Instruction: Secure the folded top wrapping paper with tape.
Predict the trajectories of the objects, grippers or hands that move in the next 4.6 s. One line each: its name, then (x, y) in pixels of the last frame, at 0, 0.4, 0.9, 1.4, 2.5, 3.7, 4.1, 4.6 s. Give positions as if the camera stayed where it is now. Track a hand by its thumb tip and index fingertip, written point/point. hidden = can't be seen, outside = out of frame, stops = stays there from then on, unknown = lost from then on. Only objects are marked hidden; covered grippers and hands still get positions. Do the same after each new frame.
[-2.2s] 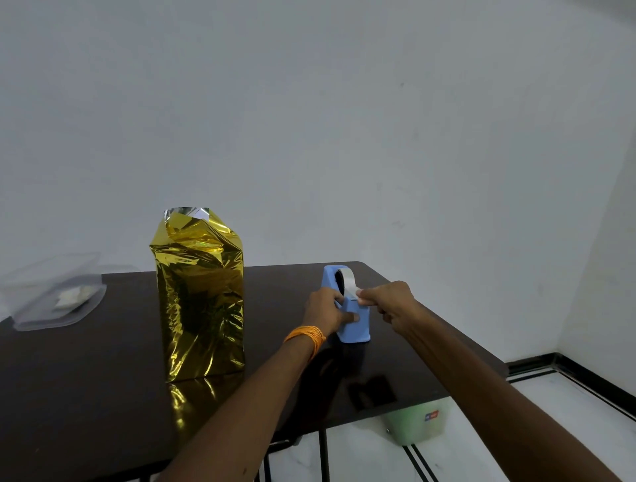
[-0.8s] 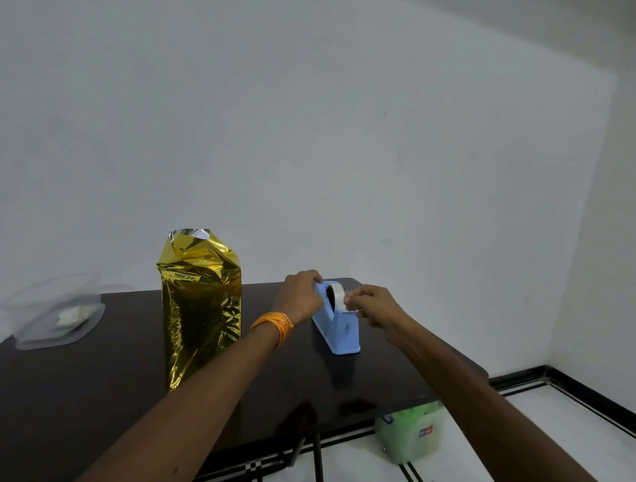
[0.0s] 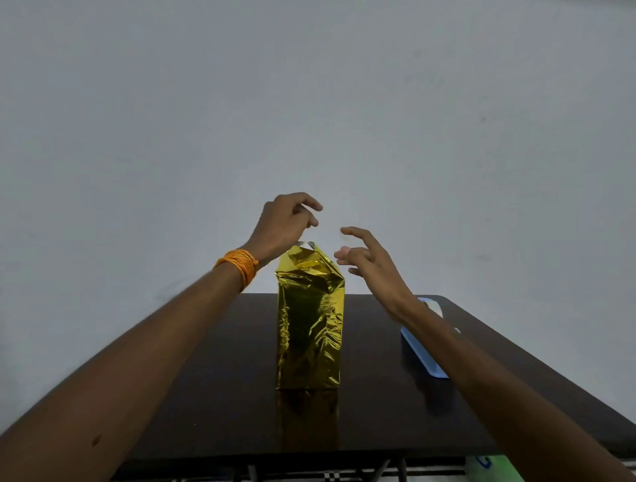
clear tape strip: (345, 238) (329, 237) (327, 240) (328, 241) (330, 234) hidden hidden hidden
left hand: (301, 211)/(317, 208) (273, 268)/(304, 246) (310, 229)/(299, 239) (283, 264)/(290, 255) (292, 265)/(300, 269) (311, 274)/(311, 265) stops
right hand: (344, 247)/(341, 231) (336, 247)/(326, 232) (336, 245)/(325, 234) (338, 246)/(327, 235) (332, 243)/(328, 228) (331, 242)/(326, 238) (312, 252)/(306, 238) (307, 265)/(293, 235)

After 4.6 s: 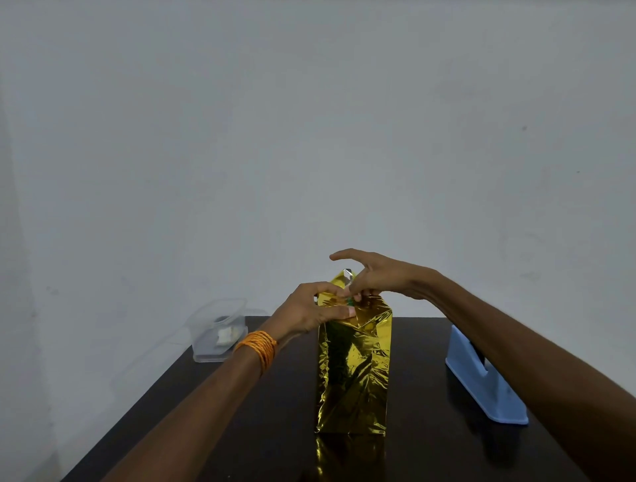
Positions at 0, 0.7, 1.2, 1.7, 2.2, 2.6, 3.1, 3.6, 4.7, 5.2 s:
left hand: (355, 308)/(350, 297) (353, 308)/(349, 295) (354, 308)/(349, 286) (351, 301)/(345, 297) (342, 288)/(337, 283) (327, 270)/(341, 290) (430, 258)/(431, 268) (486, 360)/(486, 365) (510, 392)/(488, 375) (515, 394)/(490, 376)
right hand: (347, 293)/(330, 260) (354, 291)/(358, 258) (357, 289)/(362, 279) (353, 295)/(363, 285) (354, 292)/(366, 287) (395, 283)/(394, 287) (487, 312)/(484, 314) (518, 355)/(524, 373) (496, 362)/(504, 367) (493, 349)/(501, 356)

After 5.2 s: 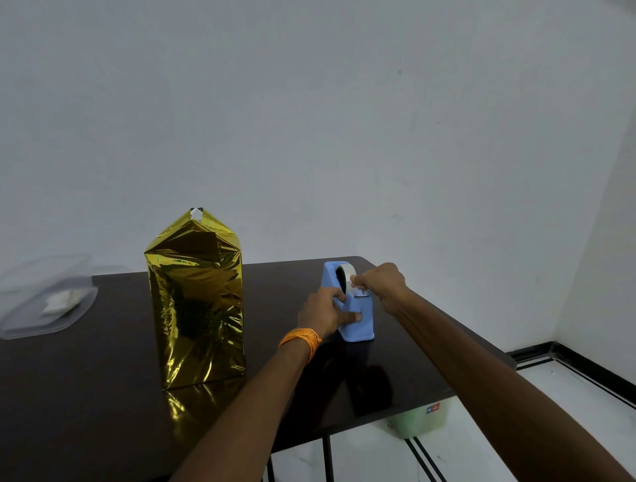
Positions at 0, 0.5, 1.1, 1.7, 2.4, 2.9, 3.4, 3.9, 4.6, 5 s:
clear tape strip: hidden hidden (374, 298) (242, 207) (219, 198) (228, 179) (227, 174) (226, 177) hidden hidden
left hand: (365, 316)/(349, 304) (363, 316)/(348, 303) (342, 316)/(337, 287) (222, 165)/(236, 158) (205, 209)/(203, 214) (205, 204)/(203, 214) (204, 203)/(202, 213) (210, 208)/(208, 210) (211, 211)/(209, 215) (213, 234)/(209, 232)
right hand: (352, 280)/(358, 285) (360, 298)/(367, 306) (378, 296)/(377, 307) (226, 257)/(237, 204) (209, 226)/(218, 191) (211, 224)/(228, 172) (210, 222)/(229, 169) (202, 216)/(224, 173) (241, 231)/(245, 204) (241, 235)/(247, 206)

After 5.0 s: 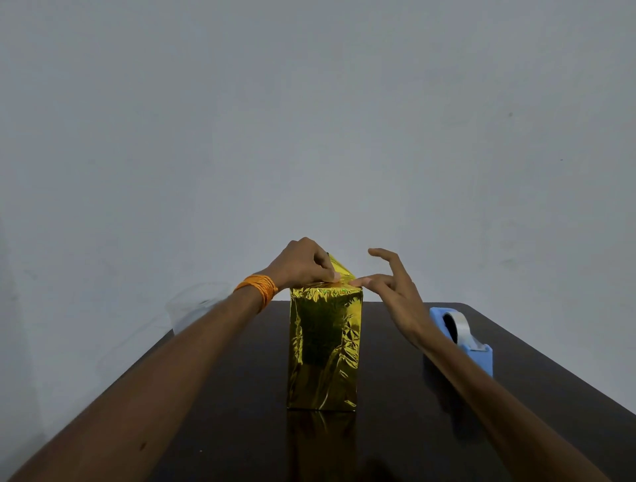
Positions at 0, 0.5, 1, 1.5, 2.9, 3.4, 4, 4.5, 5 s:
left hand: (336, 275)/(332, 274) (336, 278)/(326, 275) (323, 257)/(321, 256) (323, 278)/(326, 277) (322, 278)/(325, 278) (317, 273)/(322, 279) (323, 278)/(320, 278) (322, 278)/(319, 279) (381, 254)/(384, 256)
right hand: (363, 278)/(368, 253) (338, 283)/(356, 254) (339, 285)/(354, 259) (348, 273)/(362, 260) (332, 282)/(319, 254) (339, 274)/(340, 267) (336, 280)/(341, 281) (363, 268)/(360, 273) (457, 295)/(461, 309)

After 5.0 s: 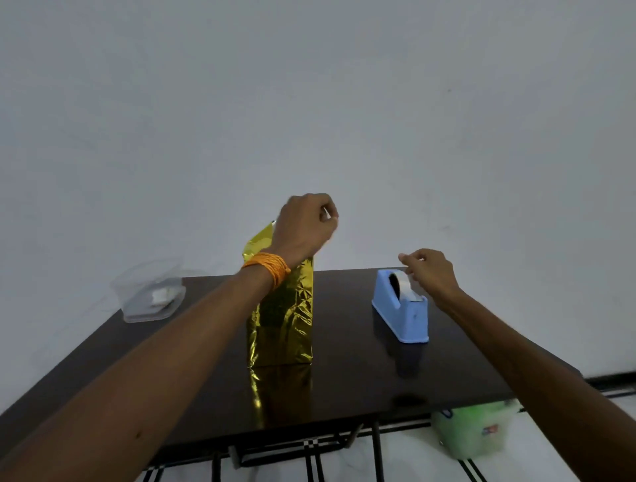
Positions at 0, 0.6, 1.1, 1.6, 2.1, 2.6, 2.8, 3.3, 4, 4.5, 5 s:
clear tape strip: hidden hidden hidden hidden (431, 304) (391, 276) (376, 269) (283, 214) (267, 238) (266, 246) hidden
left hand: (333, 219)/(335, 220) (418, 316)/(400, 312) (419, 320)/(402, 310) (419, 319)/(403, 312) (408, 323)/(402, 307) (393, 272)/(385, 274) (377, 259)/(375, 261) (287, 207)/(276, 209) (270, 240)/(260, 239) (264, 243)/(251, 234) (266, 240)/(261, 242)
right hand: (401, 255)/(404, 268) (415, 297)/(421, 303) (410, 284)/(416, 290) (420, 309)/(427, 316) (434, 297)/(434, 319) (414, 249)/(389, 278) (401, 239)/(375, 268) (316, 234)/(324, 233) (283, 245)/(295, 245) stops

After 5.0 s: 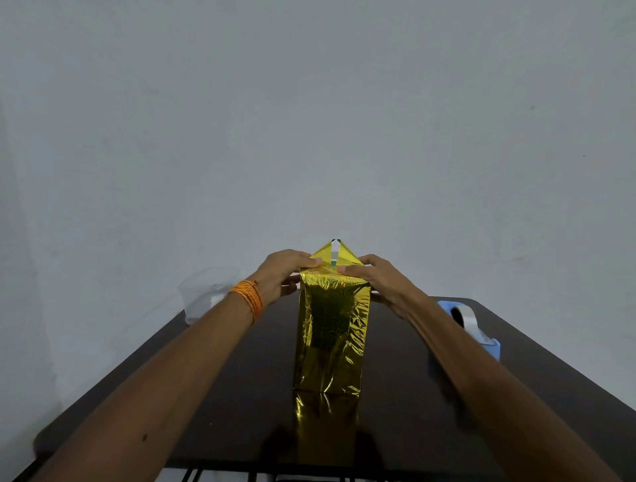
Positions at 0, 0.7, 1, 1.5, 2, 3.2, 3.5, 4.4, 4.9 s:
left hand: (320, 260)/(314, 261) (309, 259)/(310, 267) (307, 255)/(313, 269) (305, 247)/(324, 275) (315, 285)/(320, 260) (319, 263)/(319, 259) (321, 249)/(315, 244) (465, 331)/(465, 328) (486, 360)/(465, 360)
right hand: (336, 267)/(345, 267) (346, 243)/(352, 241) (318, 285)/(331, 265) (320, 278)/(345, 268) (357, 286)/(355, 276) (362, 265)/(360, 270) (367, 258)/(365, 260) (509, 317)/(508, 328) (478, 334)/(483, 340)

